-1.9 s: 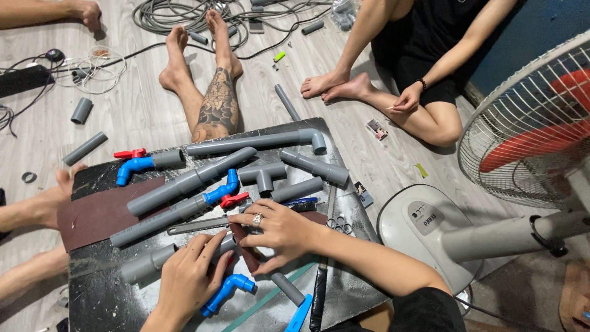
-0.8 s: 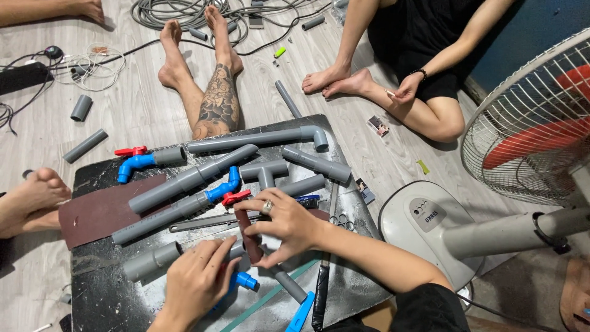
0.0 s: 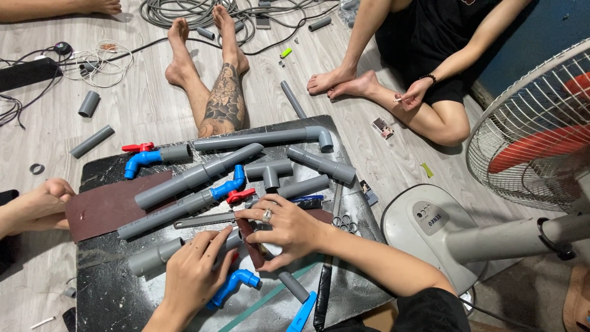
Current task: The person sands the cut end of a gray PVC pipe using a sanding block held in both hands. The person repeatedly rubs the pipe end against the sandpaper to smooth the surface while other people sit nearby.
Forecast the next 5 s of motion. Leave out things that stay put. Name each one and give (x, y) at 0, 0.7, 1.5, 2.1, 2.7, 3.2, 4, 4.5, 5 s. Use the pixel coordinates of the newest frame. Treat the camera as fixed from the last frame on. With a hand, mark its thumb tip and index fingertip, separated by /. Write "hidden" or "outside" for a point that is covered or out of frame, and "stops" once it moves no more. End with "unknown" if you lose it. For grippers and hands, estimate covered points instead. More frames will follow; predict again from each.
rolled brown sandpaper block: (250, 243) (253, 232) (253, 241) (254, 195) (250, 247) (249, 247) (253, 233) (253, 244) (248, 251)
gray PVC pipe with notched end: (230, 241) (238, 250) (236, 246) (229, 245) (230, 242) (229, 242) (238, 251) (234, 244) (225, 243)
left hand: (234, 250)/(229, 227) (243, 255)/(238, 236) (238, 255)/(233, 235) (230, 252)/(225, 231) (234, 250)/(228, 230) (234, 250)/(226, 229) (243, 257)/(236, 238) (237, 253)/(230, 235) (228, 248)/(221, 231)
right hand: (255, 271)/(248, 239) (257, 259)/(249, 228) (261, 273)/(245, 239) (251, 240)/(251, 190) (257, 279)/(247, 243) (255, 273)/(245, 243) (256, 264)/(249, 229) (257, 273)/(246, 241) (254, 275)/(243, 248)

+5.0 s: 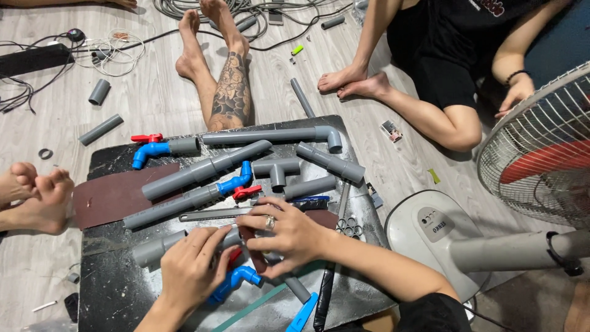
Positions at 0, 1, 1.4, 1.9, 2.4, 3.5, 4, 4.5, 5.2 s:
rolled brown sandpaper block: (253, 247) (254, 235) (254, 236) (253, 233) (292, 169) (289, 172) (290, 172) (285, 176) (279, 181)
left hand: (233, 244)/(227, 226) (241, 248)/(236, 229) (241, 250)/(237, 231) (240, 247)/(235, 227) (239, 244)/(233, 227) (240, 244)/(234, 225) (237, 240)/(231, 222) (225, 235)/(224, 230) (224, 233)/(224, 223)
right hand: (258, 272)/(248, 244) (259, 264)/(251, 232) (257, 266)/(251, 233) (258, 256)/(249, 234) (277, 197)/(295, 166) (276, 201)/(290, 171) (275, 201)/(292, 172) (276, 202)/(287, 172) (271, 211)/(279, 179)

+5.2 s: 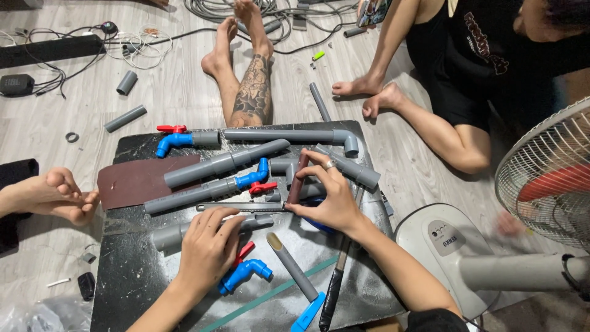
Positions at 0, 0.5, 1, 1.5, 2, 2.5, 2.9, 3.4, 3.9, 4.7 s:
rolled brown sandpaper block: (298, 180) (296, 181) (294, 182) (284, 214) (281, 220) (279, 222) (279, 224) (277, 224) (274, 224) (270, 233)
left hand: (240, 226)/(242, 216) (234, 223)/(243, 211) (231, 232)/(243, 212) (243, 231)/(247, 211) (247, 232)/(250, 211) (246, 229)/(247, 206) (253, 230)/(251, 209) (254, 231)/(252, 211) (252, 233)/(251, 213) (257, 235)/(256, 214)
right hand: (287, 208)/(298, 177) (286, 209)/(296, 179) (285, 210)/(295, 180) (285, 240)/(281, 211) (283, 246)/(277, 217) (282, 249)/(277, 221) (280, 251)/(276, 221) (279, 251)/(274, 221) (275, 252)/(271, 221) (272, 262)/(263, 227)

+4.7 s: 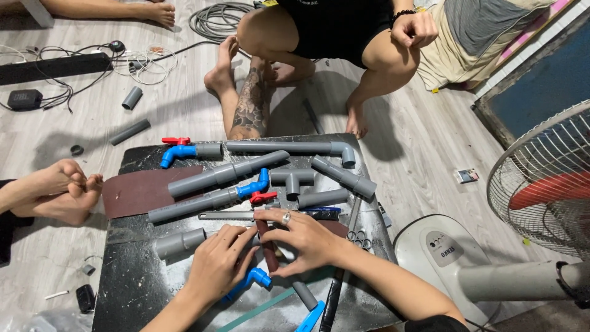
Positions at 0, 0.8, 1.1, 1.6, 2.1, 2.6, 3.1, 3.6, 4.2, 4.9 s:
right hand: (269, 274)/(261, 239) (261, 269)/(254, 234) (268, 267)/(264, 228) (269, 276)/(261, 233) (266, 274)/(257, 233) (264, 277)/(254, 233) stops

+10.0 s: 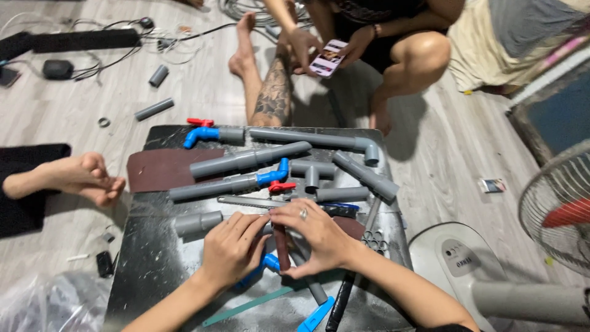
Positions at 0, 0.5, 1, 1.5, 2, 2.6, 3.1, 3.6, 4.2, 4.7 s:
rolled brown sandpaper block: (281, 244) (284, 238) (281, 239) (281, 241) (283, 236) (284, 234) (283, 233) (285, 229) (283, 233) (282, 233)
right hand: (280, 272)/(272, 220) (282, 269)/(277, 210) (277, 265)/(270, 209) (278, 265)/(268, 211) (280, 266)/(280, 205) (283, 266)/(279, 207) (282, 264)/(279, 206) (282, 260)/(280, 202) (279, 260)/(272, 205) (279, 259)/(273, 206)

